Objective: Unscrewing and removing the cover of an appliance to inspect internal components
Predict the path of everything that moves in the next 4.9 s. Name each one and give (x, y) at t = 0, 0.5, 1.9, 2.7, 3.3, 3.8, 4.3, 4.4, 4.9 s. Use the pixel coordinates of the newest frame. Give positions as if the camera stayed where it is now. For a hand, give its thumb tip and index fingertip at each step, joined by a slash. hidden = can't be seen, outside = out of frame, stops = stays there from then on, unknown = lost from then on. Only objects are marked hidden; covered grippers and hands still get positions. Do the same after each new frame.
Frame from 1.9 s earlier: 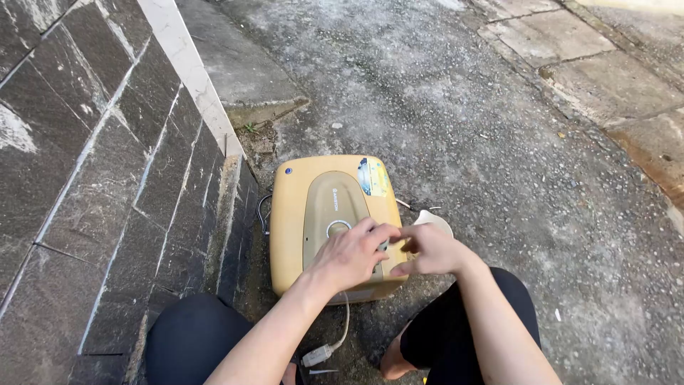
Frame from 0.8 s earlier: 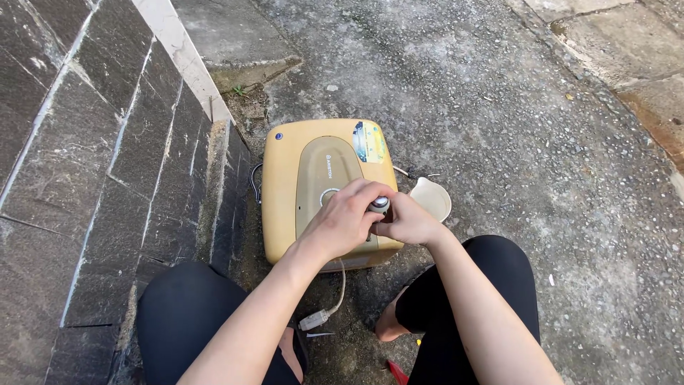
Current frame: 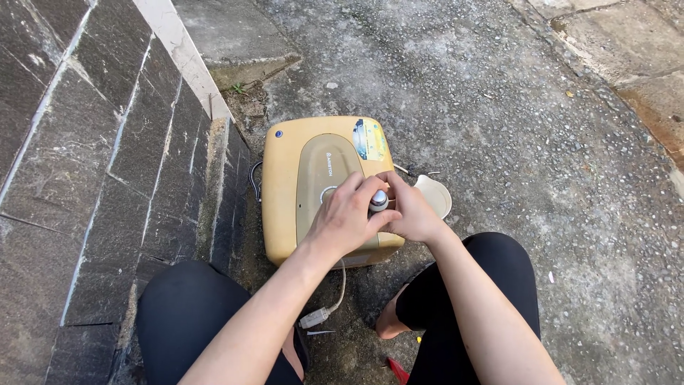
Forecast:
left hand: (397, 214)/(384, 191) (393, 217)/(375, 193) (378, 210)/(390, 199) (390, 206)/(379, 186) (402, 211)/(385, 184) (391, 213)/(384, 181) (389, 221)/(375, 192) (394, 224)/(390, 187) (387, 212)/(389, 179)
right hand: (374, 226)/(373, 184) (371, 233)/(369, 186) (373, 227)/(377, 222) (364, 218)/(371, 204) (400, 198)/(386, 210) (377, 219)/(377, 201) (367, 224)/(376, 190) (366, 227)/(382, 181) (368, 220)/(384, 168)

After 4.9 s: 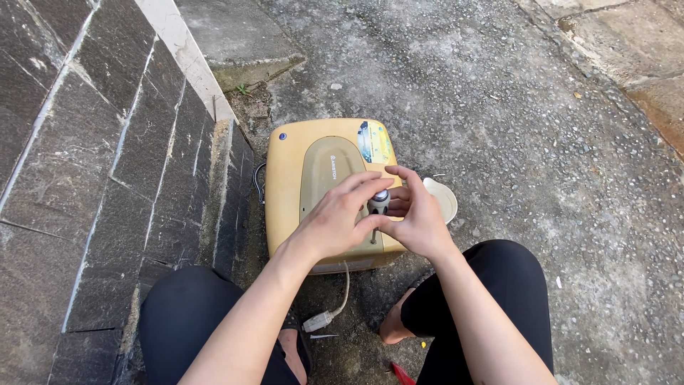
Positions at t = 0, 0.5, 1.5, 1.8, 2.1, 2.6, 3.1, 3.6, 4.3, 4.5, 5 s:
left hand: (392, 216)/(394, 182) (397, 226)/(387, 196) (394, 216)/(383, 185) (373, 220)/(388, 186) (384, 215)/(380, 175) (375, 222)/(375, 191) (371, 229)/(378, 194) (395, 222)/(383, 212) (391, 229)/(372, 213) (381, 240)/(383, 215) (380, 227)/(380, 216)
right hand: (373, 223)/(389, 171) (378, 233)/(373, 174) (371, 240)/(382, 238) (371, 239)/(380, 239) (373, 231)/(380, 233) (375, 236)/(377, 238) (374, 240)/(383, 242) (369, 238)/(380, 238) (376, 242)/(385, 239) (377, 241)/(378, 239) (388, 244)/(386, 240)

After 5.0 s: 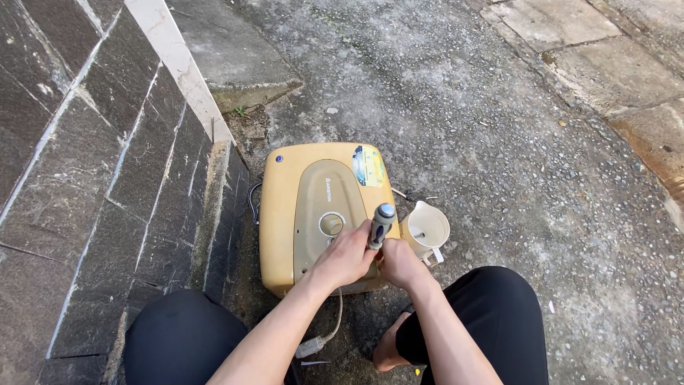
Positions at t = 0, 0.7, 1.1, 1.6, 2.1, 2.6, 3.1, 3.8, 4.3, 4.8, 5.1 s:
grey and blue screwdriver: (381, 228) (365, 216) (369, 231) (375, 235) (378, 235) (361, 223) (377, 235) (382, 242) (373, 242) (361, 237) (362, 232)
left hand: (375, 248)/(375, 237) (370, 236)/(362, 222) (371, 245)/(370, 239) (371, 256)/(372, 246) (376, 260)/(378, 239) (378, 238)/(365, 195) (371, 244)/(391, 212) (385, 249)/(396, 228) (381, 247)/(391, 231) (367, 244)/(374, 216) (367, 236)/(375, 211)
right hand: (382, 265)/(380, 261) (376, 272)/(373, 265) (376, 271)/(373, 266) (390, 227)/(379, 216) (378, 221)/(388, 209) (382, 208)/(377, 186) (372, 261)/(367, 236) (367, 259)/(367, 246) (367, 256)/(382, 254) (364, 260)/(365, 259) (365, 256)/(364, 257)

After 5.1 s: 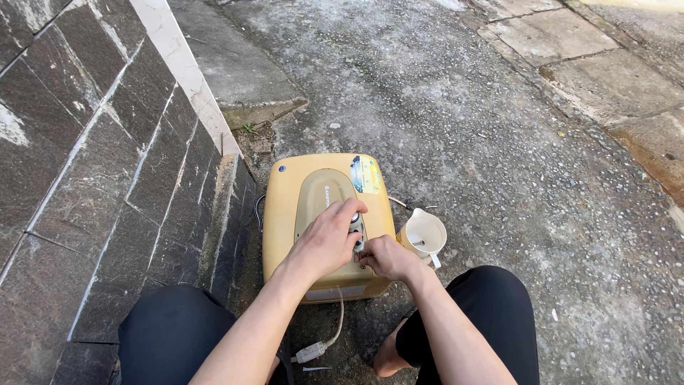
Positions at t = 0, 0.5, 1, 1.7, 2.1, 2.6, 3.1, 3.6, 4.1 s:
grey and blue screwdriver: (356, 234) (351, 213) (326, 196) (315, 191) (290, 185) (281, 180) (269, 180) (257, 179) (234, 177)
tan plastic appliance cover: (322, 209) (322, 209) (322, 209) (322, 209) (322, 209) (322, 209) (317, 215) (301, 197) (334, 175)
small metal screw: (362, 266) (360, 247) (362, 232) (367, 223) (419, 219) hidden hidden hidden hidden
left hand: (358, 235)/(365, 212) (360, 216)/(351, 189) (322, 191)/(308, 172) (316, 180)/(313, 178) (283, 176)/(281, 173) (271, 170)/(270, 167) (264, 173)/(262, 170) (247, 171)/(247, 168) (209, 169)/(219, 164)
right hand: (361, 260)/(361, 261) (360, 249)/(364, 250) (363, 258)/(366, 226) (368, 228)/(365, 230) (422, 224)/(424, 223) (379, 214)/(386, 201) (336, 288)/(307, 249) (312, 267)/(281, 261) (368, 197)/(344, 171)

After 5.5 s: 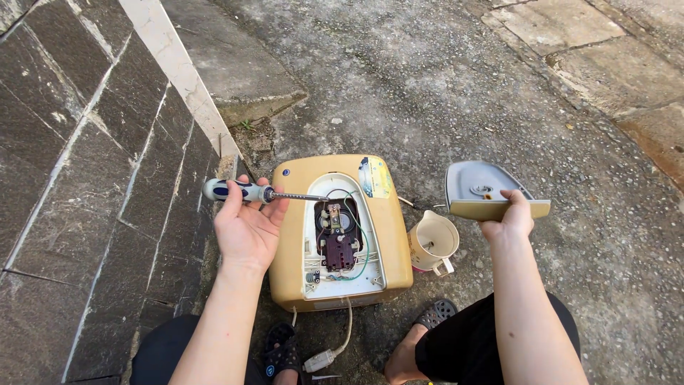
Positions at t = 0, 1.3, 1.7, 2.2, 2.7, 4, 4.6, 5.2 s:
grey and blue screwdriver: (256, 192) (275, 210) (279, 206) (291, 195) (284, 194) (281, 185) (295, 222) (294, 221)
tan plastic appliance cover: (489, 191) (431, 172) (403, 180) stops
left hand: (227, 183)/(245, 179) (254, 197)/(268, 191) (259, 194)/(273, 188) (270, 181)/(284, 177) (261, 181)/(274, 180) (262, 171)/(274, 171) (292, 202)/(294, 211) (293, 205)/(294, 214)
right hand: (505, 194)/(511, 201) (452, 191)/(464, 198) (422, 195)/(438, 198) (465, 199)/(466, 211) (423, 248)/(424, 251) (443, 194)/(441, 203) (429, 241)/(446, 252) (432, 220)/(445, 221)

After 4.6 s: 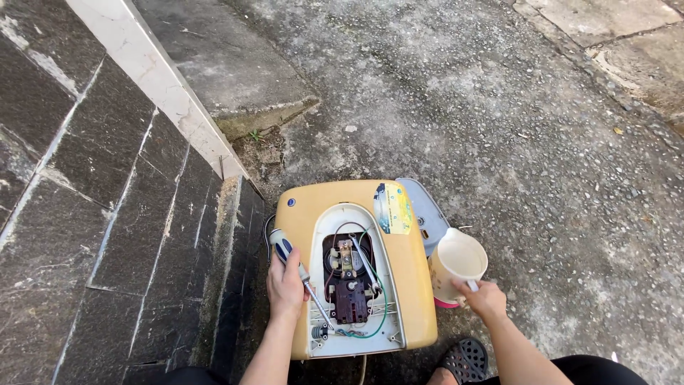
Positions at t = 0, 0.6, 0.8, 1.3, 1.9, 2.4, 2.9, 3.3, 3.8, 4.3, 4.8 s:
cream jug with pink base: (457, 266) (466, 267) (473, 260) (480, 244) (467, 232) (462, 219) (465, 217) (449, 197) (466, 192) (481, 268) (470, 298)
right hand: (453, 279)/(472, 288) (455, 248)/(470, 249) (452, 241)/(468, 238) (444, 232)/(454, 226) (432, 234)/(430, 232) (437, 251)/(433, 261) (430, 250)/(427, 256) (428, 242)/(433, 246) (452, 208)/(445, 207) (515, 273)/(499, 295) (482, 301)/(497, 328)

